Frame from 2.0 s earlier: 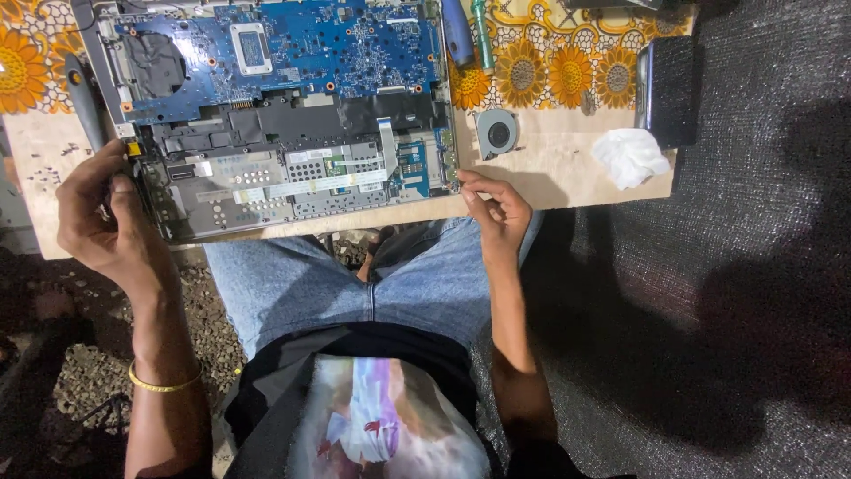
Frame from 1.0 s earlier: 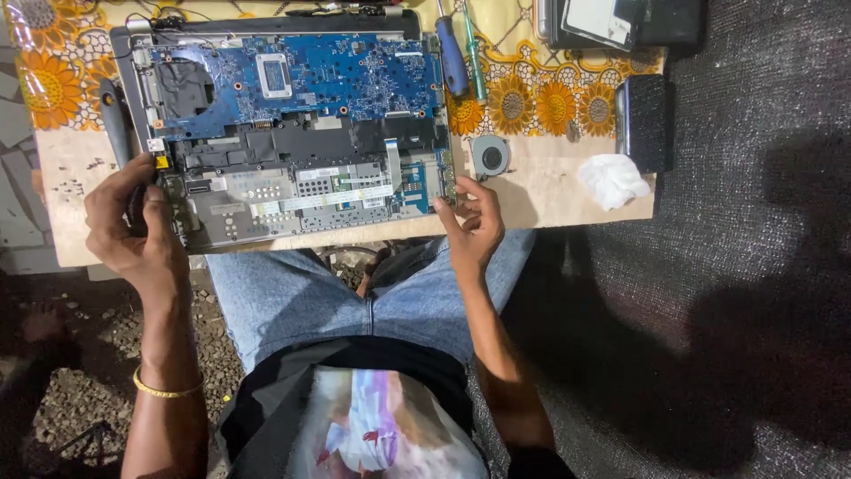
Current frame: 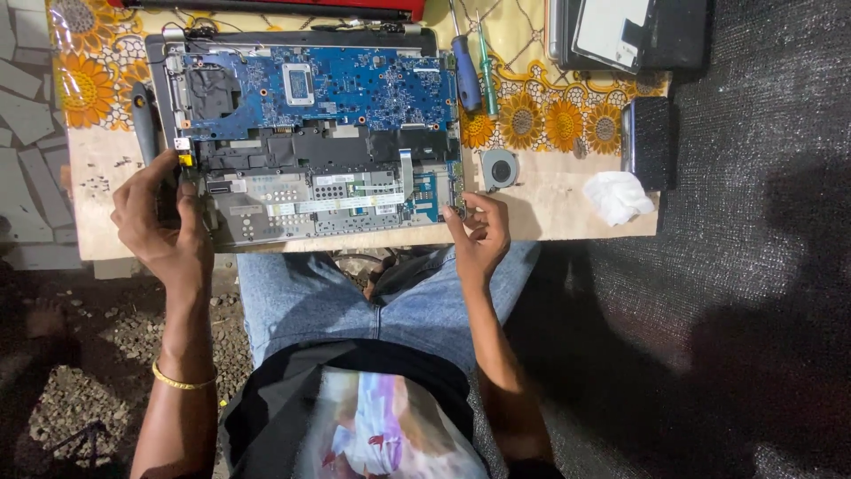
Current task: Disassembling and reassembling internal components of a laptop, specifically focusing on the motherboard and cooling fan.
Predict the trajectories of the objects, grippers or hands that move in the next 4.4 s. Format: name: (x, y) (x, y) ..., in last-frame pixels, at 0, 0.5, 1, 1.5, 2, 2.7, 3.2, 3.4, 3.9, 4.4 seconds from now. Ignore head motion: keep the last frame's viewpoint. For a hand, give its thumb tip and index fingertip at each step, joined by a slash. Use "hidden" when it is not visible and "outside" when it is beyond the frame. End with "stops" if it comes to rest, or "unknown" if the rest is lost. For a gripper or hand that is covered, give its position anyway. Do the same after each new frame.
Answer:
small silver cooling fan: (499, 169) (499, 169) (499, 169) (499, 169) (503, 163) (511, 203) (416, 254) (394, 263) (291, 203) (238, 166)
left hand: (185, 188)/(172, 157) (188, 198)/(171, 156) (183, 189)/(172, 156) (168, 188)/(155, 159) (168, 183)/(158, 158) (158, 183)/(153, 164) (118, 194)/(114, 176) (108, 210)/(110, 191) (273, 216)/(245, 180) (232, 190)/(193, 154)
right hand: (448, 208)/(464, 199) (448, 207)/(465, 196) (450, 207)/(466, 196) (460, 206)/(469, 196) (487, 176)/(522, 150) (520, 198)/(534, 185) (427, 251)/(431, 230) (398, 253)/(399, 235) (316, 186)/(313, 161) (520, 173)/(519, 165)

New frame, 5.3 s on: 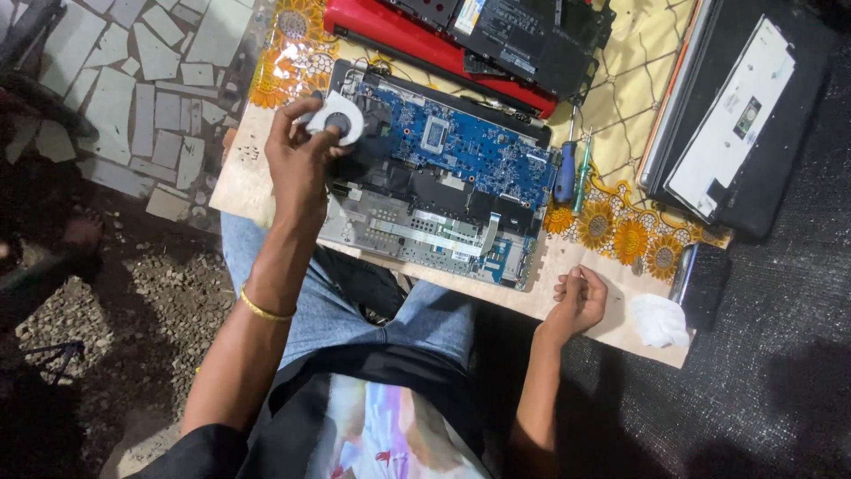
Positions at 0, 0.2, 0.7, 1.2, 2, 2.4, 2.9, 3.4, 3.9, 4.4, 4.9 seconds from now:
small silver cooling fan: (336, 121) (353, 117) (355, 110) (345, 103) (355, 114) (360, 116) (352, 118) (311, 136) (311, 145) (318, 132) (306, 109)
left hand: (336, 129)/(317, 99) (336, 106)/(326, 102) (340, 110)/(336, 102) (327, 99)/(317, 88) (342, 110)/(334, 108) (346, 116)/(341, 118) (362, 140)/(333, 111) (324, 163)/(294, 128) (320, 172)/(294, 129) (329, 161)/(301, 121) (318, 130)/(289, 89)
right hand: (578, 268)/(582, 268) (577, 269)/(581, 269) (577, 271)/(581, 270) (575, 270)/(579, 269) (575, 270)/(580, 269) (575, 270)/(580, 269) (574, 271)/(579, 270) (546, 226)/(555, 221) (397, 168)/(408, 118) (396, 171)/(406, 109) (401, 172)/(415, 109)

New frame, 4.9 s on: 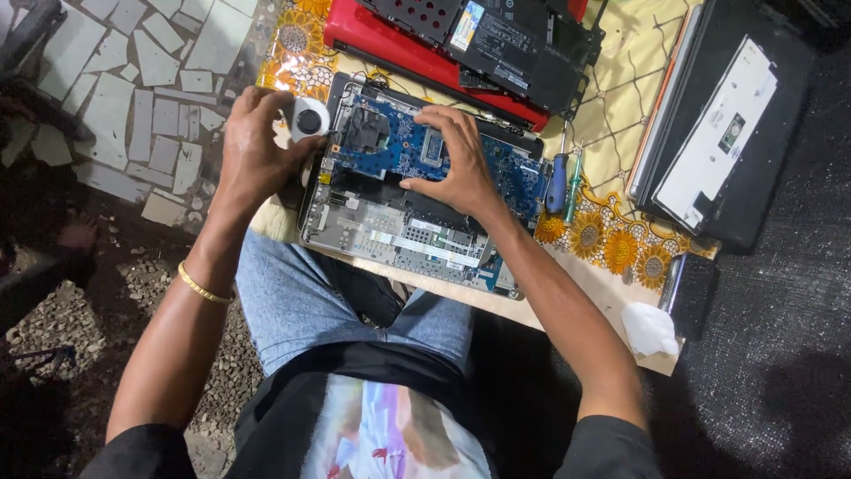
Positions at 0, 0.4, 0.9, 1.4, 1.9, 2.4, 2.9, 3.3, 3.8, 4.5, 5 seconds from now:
small silver cooling fan: (308, 120) (342, 119) (351, 127) (353, 133) (367, 121) (360, 120) (339, 108) (347, 109) (316, 104) (321, 121) (384, 135)
blue laptop motherboard: (451, 157) (454, 160) (454, 161) (453, 162) (453, 161) (452, 155) (448, 155) (450, 156) (450, 155) (455, 160) (507, 151)
left hand: (320, 140)/(292, 101) (348, 144)/(326, 87) (354, 149)/(338, 97) (350, 143)/(340, 102) (366, 140)/(355, 89) (345, 133)/(351, 84) (340, 131)/(324, 78) (346, 130)/(334, 82) (316, 124)/(297, 80) (323, 141)/(300, 95) (388, 155)/(378, 114)
right hand: (401, 182)/(416, 121) (408, 189)/(424, 121) (408, 190)/(424, 122) (406, 190)/(422, 122) (405, 188)/(421, 121) (403, 175)/(420, 112) (400, 176)/(418, 113) (402, 175)/(422, 112) (401, 176)/(418, 111) (411, 187)/(434, 113) (495, 188)/(534, 87)

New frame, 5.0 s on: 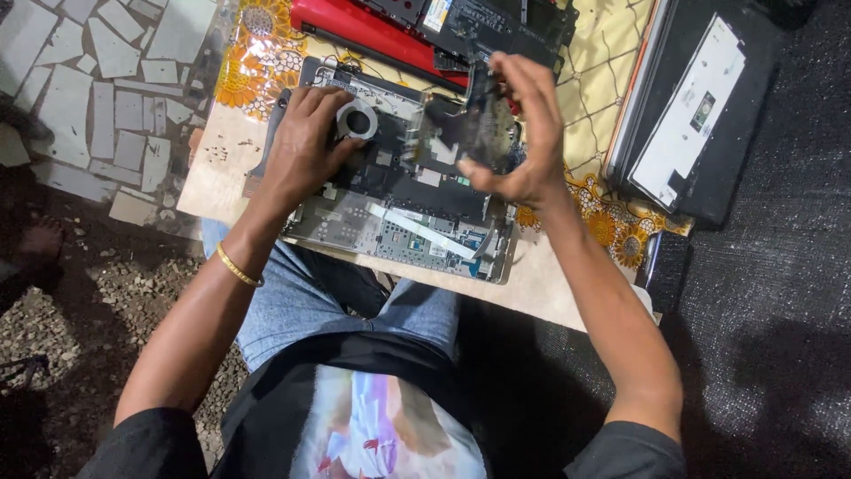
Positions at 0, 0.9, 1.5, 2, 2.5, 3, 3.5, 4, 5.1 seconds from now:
blue laptop motherboard: (481, 133) (514, 112) (485, 105) (463, 163) (442, 186) (434, 197) (422, 180) (424, 186) (396, 212)
left hand: (362, 141)/(349, 98) (395, 148)/(388, 112) (466, 172)/(480, 157) (415, 177)/(409, 183) (403, 195)/(402, 192) (434, 223)/(432, 206) (425, 230)/(444, 215) (285, 229)/(299, 239) (302, 179)/(299, 178)
right hand: (470, 171)/(506, 65) (495, 148)/(549, 42) (432, 94)/outside (541, 129)/(559, 81) (448, 218)/(471, 197) (467, 179)/(432, 161) (465, 189)/(455, 179) (464, 186)/(473, 151) (460, 257)/(449, 262)

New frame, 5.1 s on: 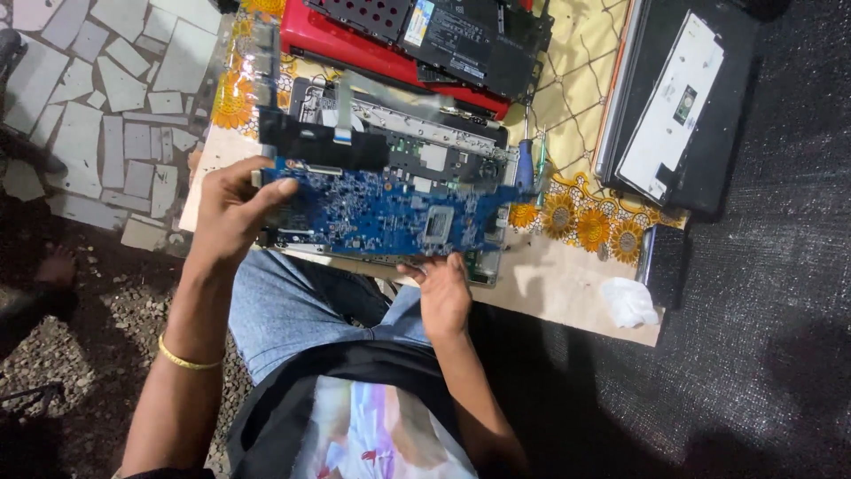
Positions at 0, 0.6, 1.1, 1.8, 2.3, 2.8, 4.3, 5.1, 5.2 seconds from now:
blue laptop motherboard: (388, 216) (383, 242) (371, 237) (365, 240) (364, 242) (379, 229) (402, 179) stops
left hand: (295, 187)/(292, 187) (291, 205)/(289, 192) (273, 199)/(270, 189) (269, 189)/(267, 181) (272, 193)/(269, 186) (285, 190)/(280, 184) (321, 123)/(317, 128) (320, 124)/(312, 125) (317, 123)/(309, 124)
right hand: (455, 258)/(444, 263) (437, 272)/(441, 293) (428, 265)/(427, 287) (414, 273)/(398, 284) (412, 276)/(392, 282) (434, 265)/(417, 272) (448, 234)/(448, 215) stops

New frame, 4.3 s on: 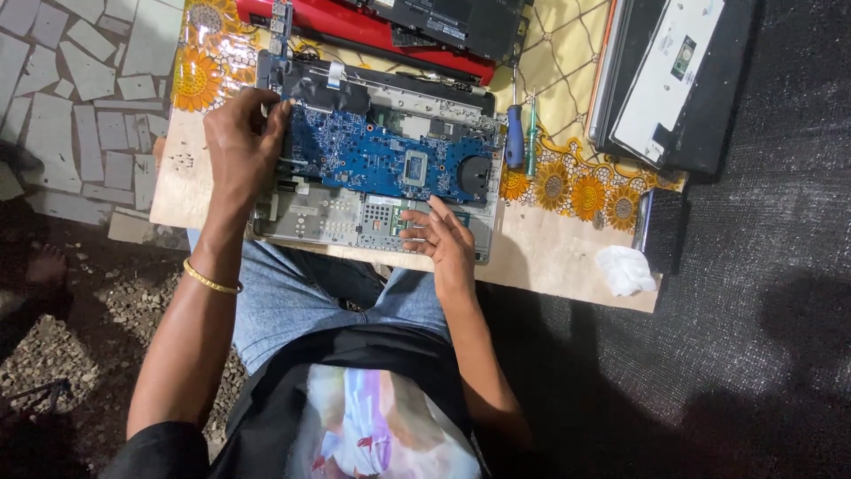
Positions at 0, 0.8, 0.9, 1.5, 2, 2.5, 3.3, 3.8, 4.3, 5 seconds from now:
blue laptop motherboard: (382, 160) (383, 157) (382, 156) (382, 156) (383, 157) (383, 158) (376, 184) (381, 168) stops
left hand: (288, 103)/(284, 109) (287, 105)/(279, 106) (284, 104)/(276, 105) (287, 99)/(273, 99) (290, 100)/(277, 97) (287, 103)/(275, 99) (277, 136)/(271, 132) (275, 124)/(271, 121) stops
right hand: (434, 215)/(434, 194) (434, 212)/(439, 193) (433, 210)/(437, 191) (439, 210)/(436, 191) (439, 211)/(435, 191) (442, 212)/(435, 195) (439, 238)/(427, 220) (442, 220)/(434, 201) stops

